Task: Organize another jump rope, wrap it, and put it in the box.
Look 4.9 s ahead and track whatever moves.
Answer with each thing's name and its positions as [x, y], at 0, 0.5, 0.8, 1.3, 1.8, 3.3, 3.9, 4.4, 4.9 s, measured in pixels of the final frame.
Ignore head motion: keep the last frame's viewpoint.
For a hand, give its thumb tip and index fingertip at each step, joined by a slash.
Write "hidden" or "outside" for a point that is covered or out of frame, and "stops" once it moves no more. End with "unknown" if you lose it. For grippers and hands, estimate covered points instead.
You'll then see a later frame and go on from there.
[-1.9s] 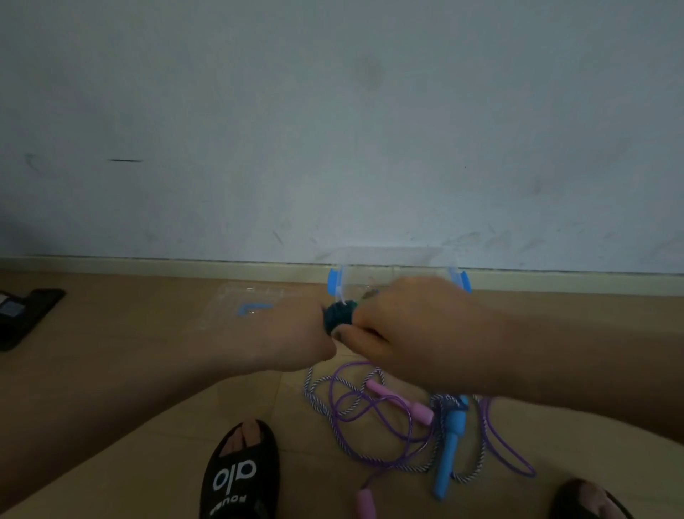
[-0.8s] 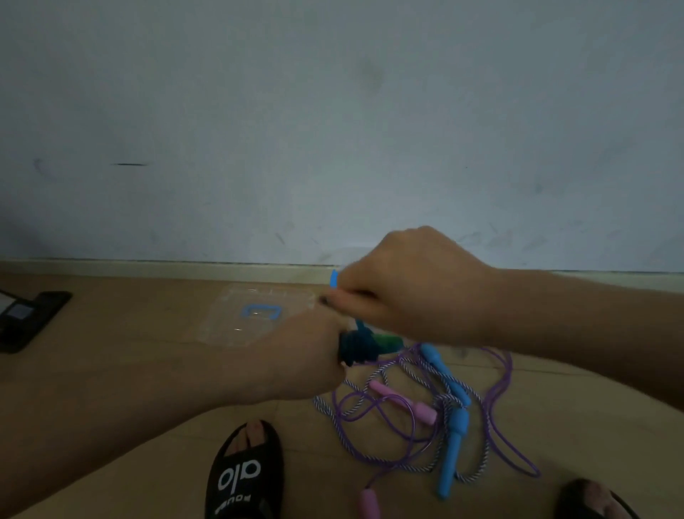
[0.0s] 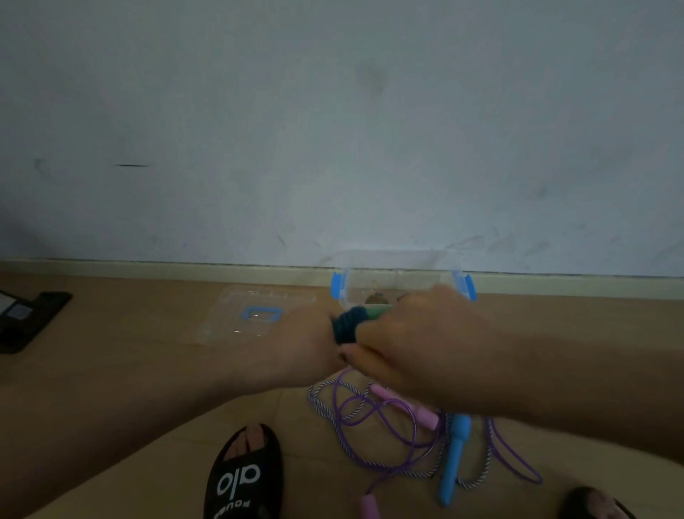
teal jump rope with green handles: [351, 324] [372, 306] [354, 295] [379, 330] [373, 338] [359, 314] [374, 324] [374, 325] [371, 313]
left hand: [343, 345]/[338, 352] [365, 321]/[365, 322] [352, 327]/[343, 322] [356, 344]/[352, 345] [426, 343]/[380, 350] [358, 283]/[375, 327] [367, 289]/[366, 324] [368, 290]/[362, 323] [368, 279]/[372, 324]
right hand: [344, 340]/[390, 353] [386, 276]/[403, 312] [383, 331]/[415, 368] [352, 273]/[409, 293] [373, 298]/[402, 338] [394, 295]/[383, 297] [417, 319]/[397, 316] [408, 325]/[390, 323] [396, 302]/[383, 299]

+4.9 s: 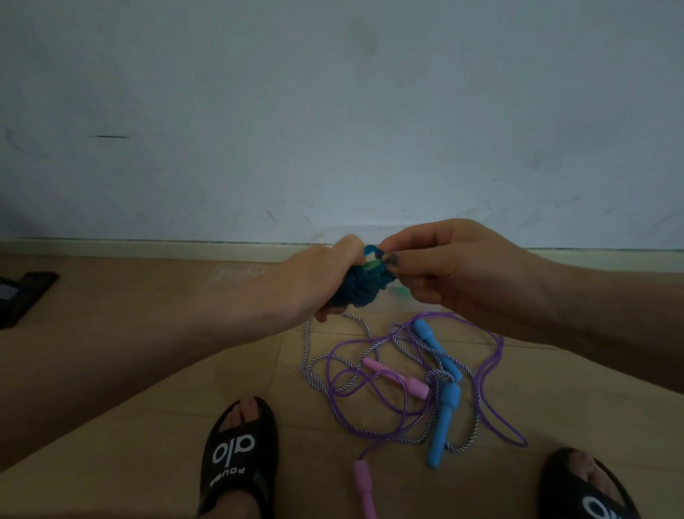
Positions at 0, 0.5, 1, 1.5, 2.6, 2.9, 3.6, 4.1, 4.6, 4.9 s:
teal jump rope with green handles: [361, 280] [357, 277] [356, 273] [357, 258] [357, 235] [358, 231] [362, 230] [360, 238] [361, 237] [352, 235]
left hand: [358, 245]/[362, 291] [360, 247]/[374, 296] [357, 239]/[373, 286] [360, 228]/[380, 275] [368, 204]/[388, 240] [370, 200]/[390, 237] [377, 190]/[394, 230] [380, 205]/[390, 232] [381, 198]/[396, 239] [372, 199]/[388, 230]
right hand: [386, 268]/[373, 266] [390, 263]/[371, 241] [391, 252]/[368, 244] [388, 246]/[375, 222] [389, 208]/[373, 193] [391, 201]/[366, 180] [398, 195]/[385, 168] [394, 214]/[384, 186] [389, 211]/[373, 192] [374, 207]/[363, 188]

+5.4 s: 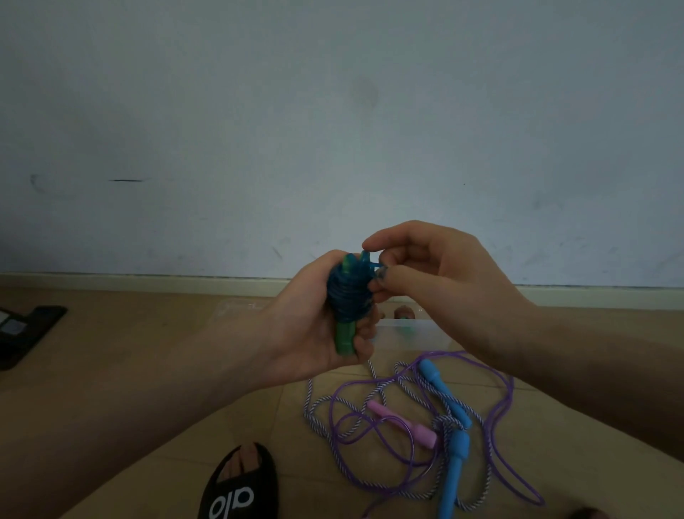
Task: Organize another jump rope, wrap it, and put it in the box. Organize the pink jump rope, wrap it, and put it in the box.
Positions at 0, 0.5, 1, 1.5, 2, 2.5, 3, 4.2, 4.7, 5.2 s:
teal jump rope with green handles: [349, 293] [351, 294] [361, 283] [417, 262] [422, 303] [421, 326] [433, 326] stops
purple jump rope with pink handles: [403, 431] [403, 431] [403, 431] [403, 431] [403, 431] [403, 431] [403, 431] [384, 388] [354, 437] [367, 426]
left hand: [364, 266]/[372, 297] [368, 265]/[373, 296] [373, 256]/[380, 285] [406, 242]/[422, 258] [417, 327]/[401, 320] [406, 328]/[402, 311] [389, 387]/[383, 377] [371, 386]/[360, 386] [340, 440]/[328, 449] [347, 433]/[346, 425]
right hand: [383, 279]/[363, 253] [389, 275]/[368, 256] [399, 269]/[381, 249] [402, 252]/[418, 250] [417, 295]/[424, 296] [422, 310]/[427, 310] [422, 368]/[426, 366] [403, 418]/[416, 394] outside [402, 457]/[386, 446]

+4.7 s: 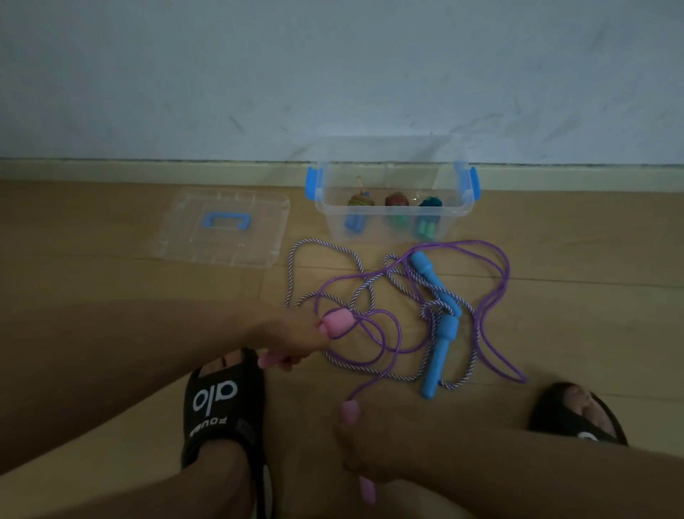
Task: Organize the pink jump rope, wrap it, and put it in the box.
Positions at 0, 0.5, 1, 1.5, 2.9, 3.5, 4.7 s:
purple jump rope with pink handles: [340, 332] [354, 322] [351, 319] [356, 289] [346, 203] [356, 222] [350, 206]
left hand: [324, 337]/[312, 346] [331, 334]/[331, 326] [337, 346]/[324, 336] [336, 317]/[339, 293] [306, 223]/[290, 202] [316, 223]/[298, 195] [303, 220]/[281, 213]
right hand: [354, 456]/[350, 415] [391, 352]/[374, 341] [378, 401]/[364, 388] [348, 305]/[339, 296] [363, 237]/[378, 221] [341, 169]/[345, 218] [350, 127]/[359, 195]

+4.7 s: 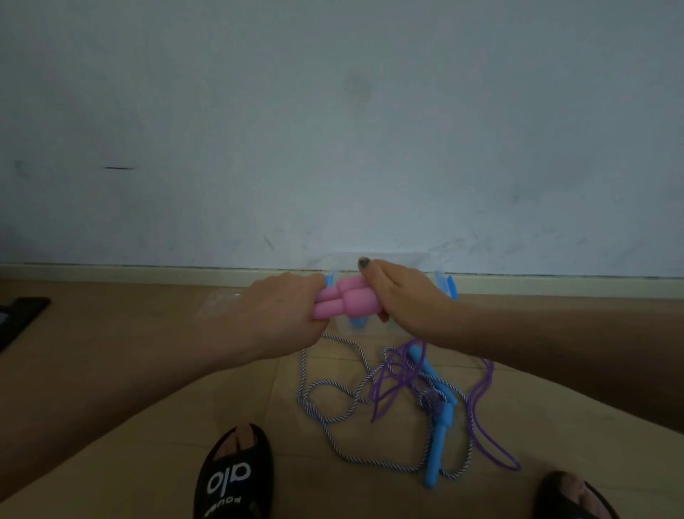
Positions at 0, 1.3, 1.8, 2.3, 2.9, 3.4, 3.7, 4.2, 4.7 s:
purple jump rope with pink handles: [358, 300] [379, 330] [401, 329] [351, 280] [326, 269] [361, 271] [369, 271] [387, 290] [377, 312]
left hand: [328, 308]/[314, 303] [349, 320]/[340, 309] [370, 323]/[362, 308] [326, 288]/[316, 290] [309, 287]/[305, 294] [359, 284]/[357, 283] [365, 290]/[349, 295] [384, 321]/[374, 324] [355, 323]/[351, 314]
right hand: [359, 256]/[364, 292] [351, 302]/[355, 304] [344, 264]/[370, 289] [368, 329]/[378, 365] [368, 320]/[393, 345] [368, 356]/[362, 323] [376, 348]/[379, 362] [360, 331]/[355, 317] [420, 281]/[426, 282]

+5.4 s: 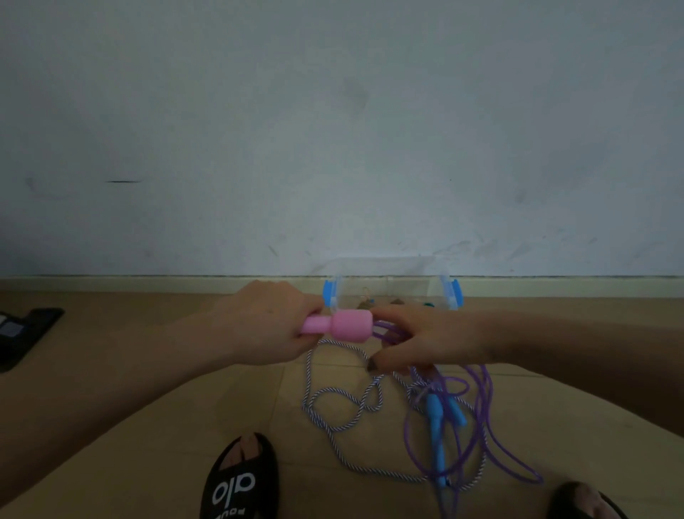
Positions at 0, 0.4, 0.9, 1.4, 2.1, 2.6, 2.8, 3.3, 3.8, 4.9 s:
purple jump rope with pink handles: [353, 325] [353, 323] [361, 310] [341, 301] [346, 301] [324, 324] [316, 325] [378, 346] [329, 289] [338, 291]
left hand: [323, 329]/[309, 322] [324, 327]/[312, 312] [330, 332]/[316, 324] [311, 314]/[294, 320] [319, 314]/[316, 319] [328, 319]/[322, 335] [325, 318]/[315, 330] [341, 342]/[326, 338] [300, 308]/[284, 310] [322, 318]/[319, 330]
right hand: [365, 365]/[349, 336] [367, 305]/[374, 337] [382, 297]/[403, 309] [386, 289]/[398, 305] [377, 350]/[382, 360] [339, 335]/[339, 345] [335, 343]/[334, 353] [337, 310]/[335, 316] [365, 346]/[358, 315] [386, 324]/[387, 337]

